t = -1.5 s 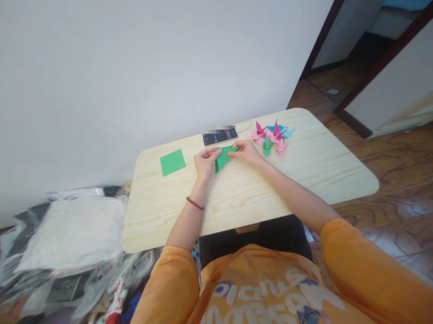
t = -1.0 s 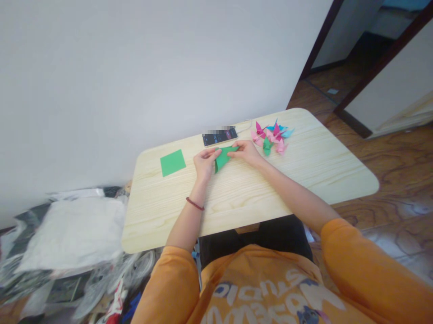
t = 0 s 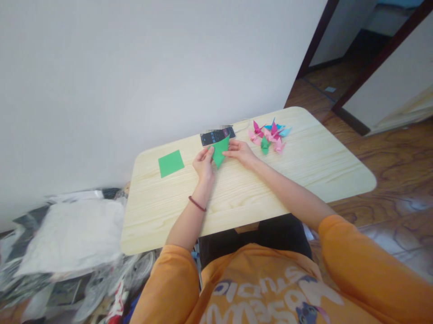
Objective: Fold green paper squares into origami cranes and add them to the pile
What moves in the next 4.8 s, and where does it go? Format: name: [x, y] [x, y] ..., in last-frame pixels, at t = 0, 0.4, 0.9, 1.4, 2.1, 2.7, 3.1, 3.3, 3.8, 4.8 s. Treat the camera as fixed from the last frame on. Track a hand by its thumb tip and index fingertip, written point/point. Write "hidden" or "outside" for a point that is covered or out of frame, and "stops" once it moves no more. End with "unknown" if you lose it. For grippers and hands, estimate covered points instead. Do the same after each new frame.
green origami paper: [220, 150] [220, 152] [224, 153] [223, 151] [219, 148] [217, 145] [213, 143] [213, 143] [209, 142] [216, 145]
left hand: [213, 146]/[209, 147] [215, 147]/[209, 147] [219, 148]/[213, 147] [217, 147]/[211, 147] [211, 145]/[206, 146] [209, 146]/[202, 146] [207, 146]/[200, 146] [205, 147]/[199, 147] [202, 147]/[197, 147] [218, 147]/[211, 148]
right hand: [222, 153]/[224, 145] [223, 149]/[224, 147] [232, 138]/[235, 139] [232, 134]/[232, 140] [217, 149]/[224, 162] [218, 149]/[227, 160] [220, 148]/[226, 157] [221, 148]/[229, 159] [218, 151]/[225, 158] [220, 153]/[221, 142]

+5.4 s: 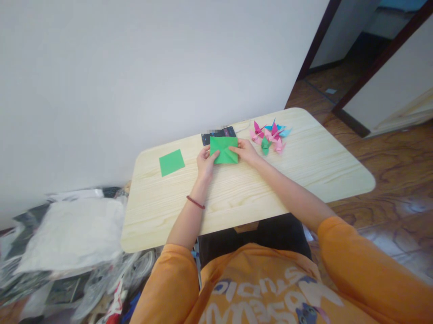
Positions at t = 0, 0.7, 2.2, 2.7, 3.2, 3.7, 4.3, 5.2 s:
left hand: [221, 151]/[214, 146] [215, 152]/[208, 147] [218, 154]/[219, 147] [216, 155]/[222, 152] [216, 159]/[223, 152] [215, 159]/[224, 153] [220, 158]/[213, 139] [223, 153]/[222, 145]
right hand: [227, 147]/[227, 142] [228, 152]/[223, 150] [230, 151]/[226, 150] [231, 151]/[226, 149] [233, 153]/[225, 152] [233, 153]/[224, 153] [230, 154]/[221, 146] [228, 148]/[228, 150]

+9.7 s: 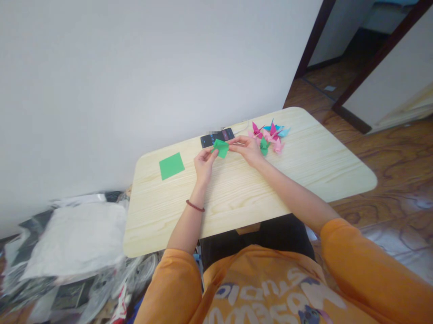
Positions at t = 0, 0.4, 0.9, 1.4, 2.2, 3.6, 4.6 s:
green origami paper: [221, 148] [221, 149] [224, 151] [226, 152] [227, 155] [221, 153] [220, 154]
right hand: [228, 147]/[230, 144] [227, 148]/[229, 145] [225, 149]/[228, 147] [226, 146]/[229, 146] [225, 147]/[225, 145] [223, 149]/[230, 154] [223, 153]/[228, 155]

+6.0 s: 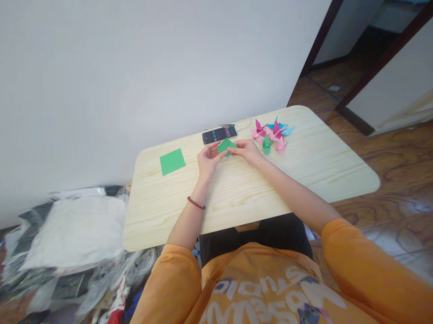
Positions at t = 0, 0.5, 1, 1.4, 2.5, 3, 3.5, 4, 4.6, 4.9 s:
left hand: [228, 152]/[220, 143] [225, 150]/[217, 147] [224, 150]/[211, 155] [224, 150]/[219, 148] [231, 154]/[227, 145] [229, 153]/[221, 142] [217, 144]/[219, 145] stops
right hand: [225, 151]/[227, 150] [225, 153]/[225, 149] [225, 154]/[225, 150] [225, 153]/[226, 150] [232, 142]/[234, 142] [235, 137]/[235, 140] [228, 144]/[229, 142] [228, 144]/[228, 142] [228, 146]/[227, 140] [229, 146]/[228, 138]

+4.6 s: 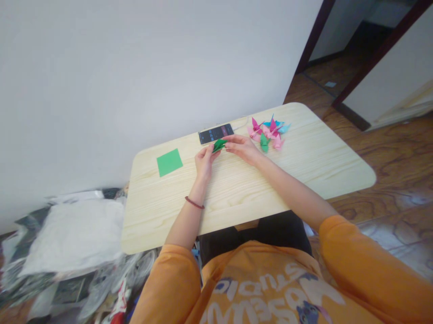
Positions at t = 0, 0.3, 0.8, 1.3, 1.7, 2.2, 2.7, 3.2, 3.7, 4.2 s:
green origami paper: [219, 145] [221, 145] [223, 147] [226, 151] [227, 152] [221, 154] [226, 147] [221, 150] stops
left hand: [213, 143]/[217, 145] [215, 145]/[217, 145] [217, 145]/[218, 145] [218, 146]/[219, 146] [224, 148]/[220, 147] [221, 149]/[217, 148] [228, 151]/[222, 144] [224, 149]/[222, 148] stops

